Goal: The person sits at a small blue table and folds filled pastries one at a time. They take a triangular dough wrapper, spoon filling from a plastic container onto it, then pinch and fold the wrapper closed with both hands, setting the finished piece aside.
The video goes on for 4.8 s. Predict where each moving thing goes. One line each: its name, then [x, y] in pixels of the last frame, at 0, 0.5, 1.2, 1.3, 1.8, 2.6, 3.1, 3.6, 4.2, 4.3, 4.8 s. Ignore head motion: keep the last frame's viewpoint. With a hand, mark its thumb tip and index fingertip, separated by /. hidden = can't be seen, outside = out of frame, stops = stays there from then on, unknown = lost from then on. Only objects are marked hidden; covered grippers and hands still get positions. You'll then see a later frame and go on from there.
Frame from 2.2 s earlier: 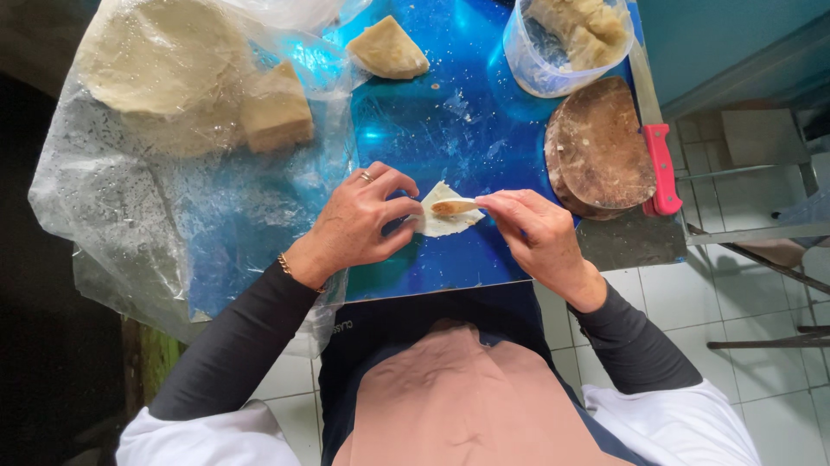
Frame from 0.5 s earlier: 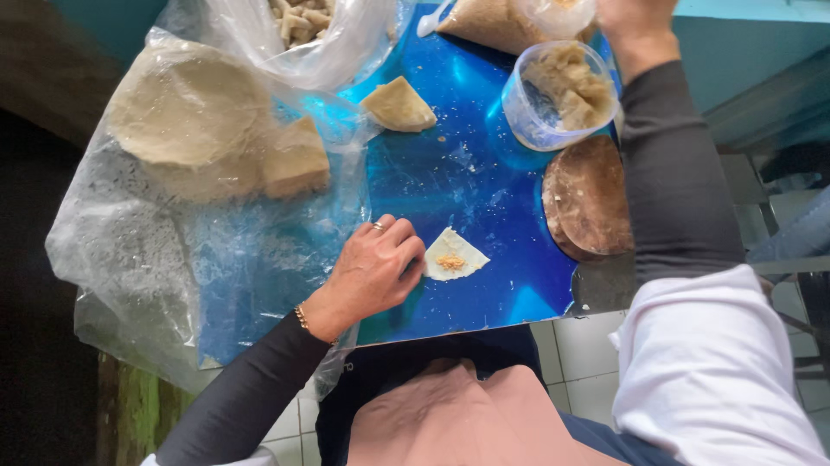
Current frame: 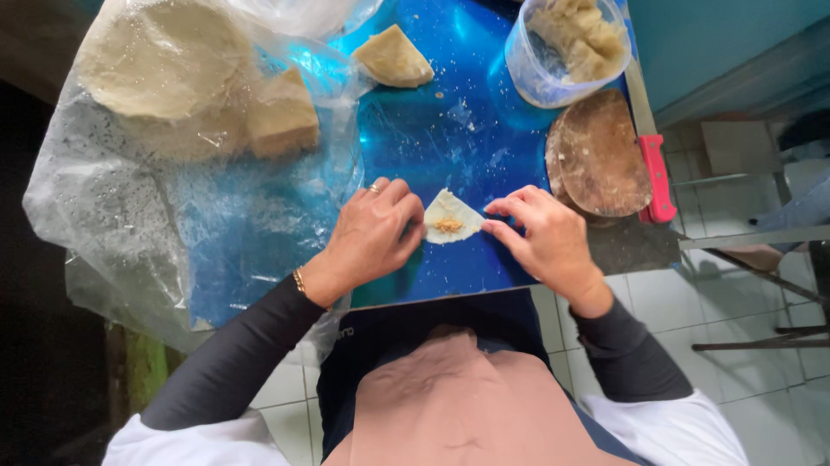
triangular dough wrapper: [450, 219] [447, 217] [448, 219] [448, 218] [443, 210] [443, 205] [445, 201] [447, 200] [442, 197] [445, 195] [443, 172]
left hand: [420, 229]/[412, 222] [422, 221]/[407, 219] [435, 239]/[433, 223] [437, 241]/[437, 227] [440, 234]/[436, 225] [441, 227]/[435, 220] [438, 206]/[432, 203] [439, 209]/[437, 203] [440, 204]/[429, 201] [441, 203]/[431, 201] [407, 157]/[419, 151]
right hand: [486, 220]/[492, 208] [474, 218]/[482, 216] [462, 235]/[463, 213] [459, 240]/[460, 219] [452, 228]/[453, 219] [450, 216]/[451, 210] [446, 216]/[457, 210] [454, 216]/[456, 205] [457, 211]/[450, 202] [464, 213]/[453, 199] [454, 179]/[442, 163]

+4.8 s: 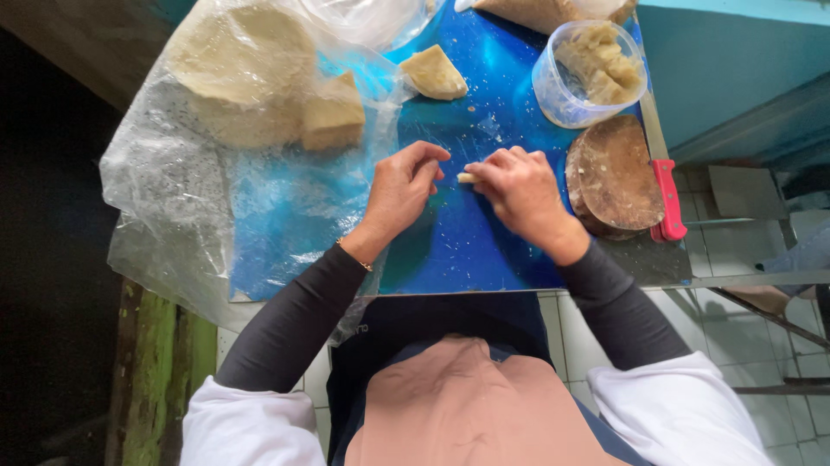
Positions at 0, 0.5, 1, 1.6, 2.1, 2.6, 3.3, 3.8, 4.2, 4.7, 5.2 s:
torn triangular dough wrapper: hidden hidden hidden [425, 64] [448, 53] [468, 176] [478, 220] stops
left hand: [435, 161]/[447, 157] [432, 164]/[444, 161] [430, 163]/[443, 161] [424, 143]/[438, 112] [413, 118]/[424, 85] [412, 116]/[432, 93] [442, 244]/[442, 241] [439, 240]/[448, 230] [442, 245]/[445, 235] stops
right hand: [478, 186]/[468, 169] outside [428, 85]/[436, 75] [431, 62]/[435, 56] [468, 34]/[463, 39] [487, 179]/[489, 177] [568, 167]/[565, 145] [591, 128]/[570, 109] [504, 208]/[471, 190] [518, 188]/[472, 183] [515, 201]/[483, 206]

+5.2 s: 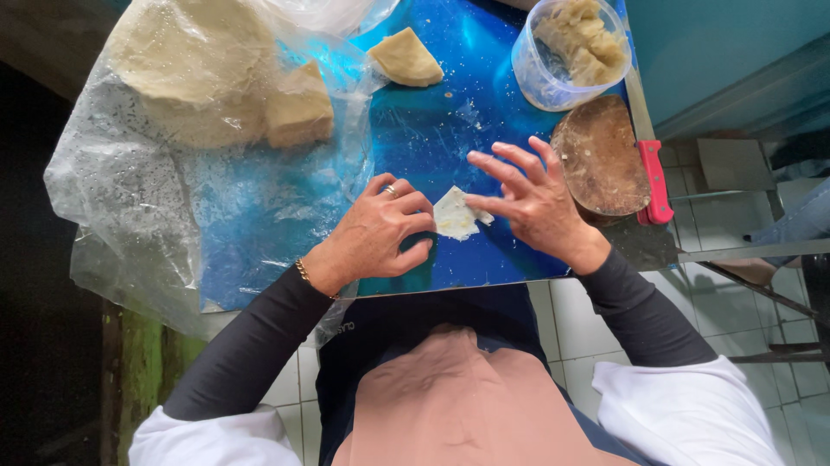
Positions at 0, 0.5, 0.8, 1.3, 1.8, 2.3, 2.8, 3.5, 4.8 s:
small white plastic spoon: hidden hidden hidden hidden outside outside [487, 188] [467, 220] hidden
left hand: [424, 247]/[424, 236] [424, 249]/[422, 237] [422, 248]/[422, 238] [421, 246]/[421, 235] [422, 248]/[423, 237] [422, 245]/[422, 236] [420, 227]/[430, 210] [427, 237]/[435, 224] [427, 224]/[424, 213]
right hand: [498, 191]/[465, 198] [553, 129]/[526, 119] [590, 87]/[578, 80] outside outside outside [517, 181]/[513, 180] [504, 230]/[487, 212] outside/[576, 3]

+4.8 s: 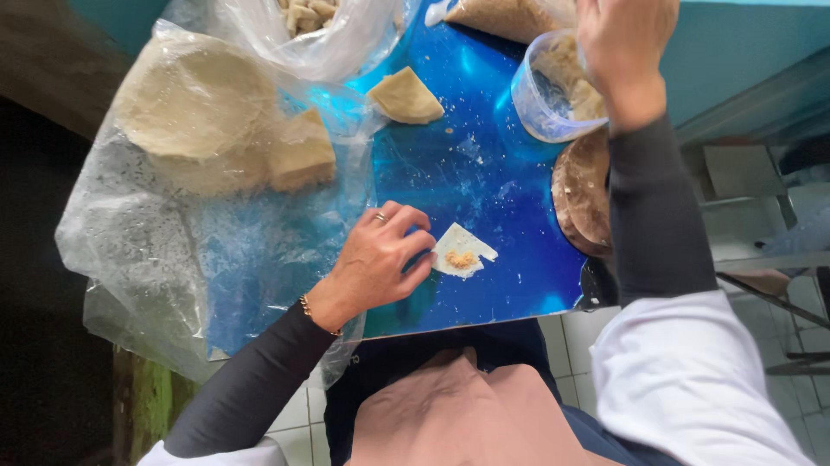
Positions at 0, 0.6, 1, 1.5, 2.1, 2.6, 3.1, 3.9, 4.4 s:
torn triangular dough wrapper: [462, 252] [458, 251] [457, 251] [455, 240] [455, 237] [454, 237] [453, 232] [455, 230] [451, 216]
left hand: [431, 261]/[427, 251] [431, 257]/[425, 252] [449, 268]/[444, 254] [448, 267]/[447, 261] [447, 247]/[441, 236] [447, 247]/[445, 244] [448, 254]/[444, 247] [449, 236]/[446, 224] [449, 227]/[449, 217]
right hand: [574, 31]/[574, 39] [484, 256]/[487, 249] [471, 266]/[472, 252] [463, 260]/[465, 253] [462, 265]/[463, 253] [462, 247]/[463, 234] [457, 242]/[460, 235] [471, 250]/[461, 231] [483, 240]/[463, 214]

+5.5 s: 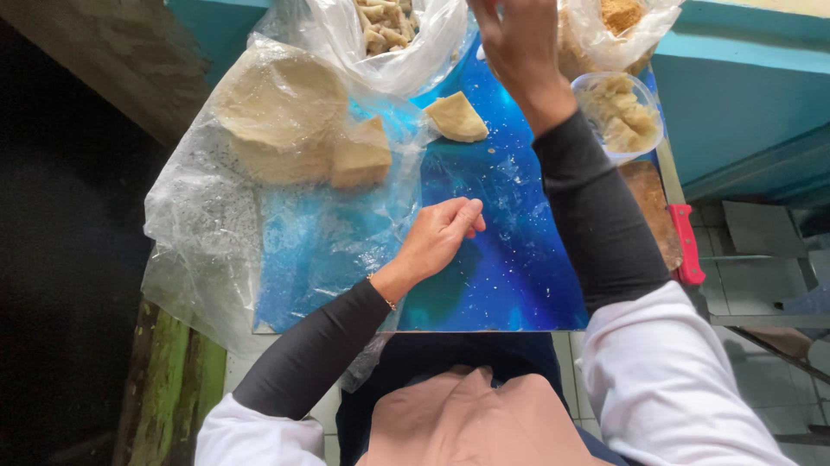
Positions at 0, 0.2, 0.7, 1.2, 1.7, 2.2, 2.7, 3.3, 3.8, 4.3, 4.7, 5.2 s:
triangular dough wrapper: hidden hidden [453, 110] [475, 90] [481, 234] [494, 247] stops
clear plastic tub of paste: [617, 116] [617, 116] [617, 116] [617, 116] [617, 116] [617, 116] [617, 116] [602, 128] [592, 135] stops
left hand: [477, 203]/[478, 227] [479, 206]/[478, 229] [479, 205]/[474, 219] [460, 166]/[456, 127] [453, 224]/[464, 214] [458, 263]/[470, 256] [487, 229]/[499, 210] [557, 108]/[553, 104] [543, 129]/[536, 125] stops
right hand: [480, 15]/[485, 7] [461, 107]/[467, 93] [458, 114]/[462, 109] [493, 75]/[491, 73] [502, 253]/[499, 245] [607, 158]/[592, 144] [659, 94]/[653, 87] [665, 118]/[659, 100] [615, 104]/[592, 90] [630, 109]/[620, 104] [636, 92]/[648, 88] [626, 129]/[629, 119]

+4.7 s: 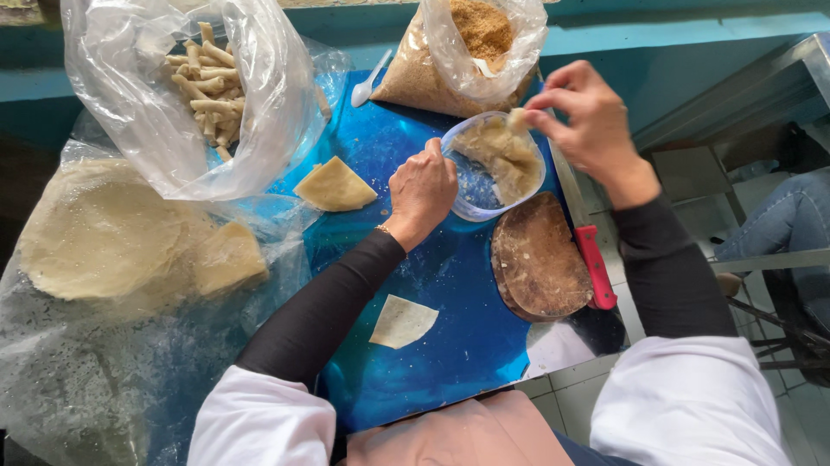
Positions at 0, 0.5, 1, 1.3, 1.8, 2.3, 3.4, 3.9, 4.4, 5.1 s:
small white plastic spoon: [482, 67] [482, 67] [482, 67] [482, 67] [482, 67] [482, 67] hidden hidden hidden [495, 38]
left hand: [443, 160]/[437, 157] [444, 161]/[437, 158] [445, 142]/[439, 143] [442, 139]/[437, 137] [442, 136]/[435, 138] [439, 132]/[434, 135] [379, 333]/[381, 329] [377, 331]/[381, 326] [373, 337]/[374, 334] [371, 342]/[375, 336]
right hand: [523, 120]/[534, 113] [522, 157]/[522, 147] [564, 173]/[539, 164] [540, 187]/[534, 164] [537, 186]/[536, 174] [536, 184]/[539, 182] [411, 336]/[395, 293] [419, 341]/[404, 300] [490, 68]/[488, 51] [509, 14]/[508, 16]

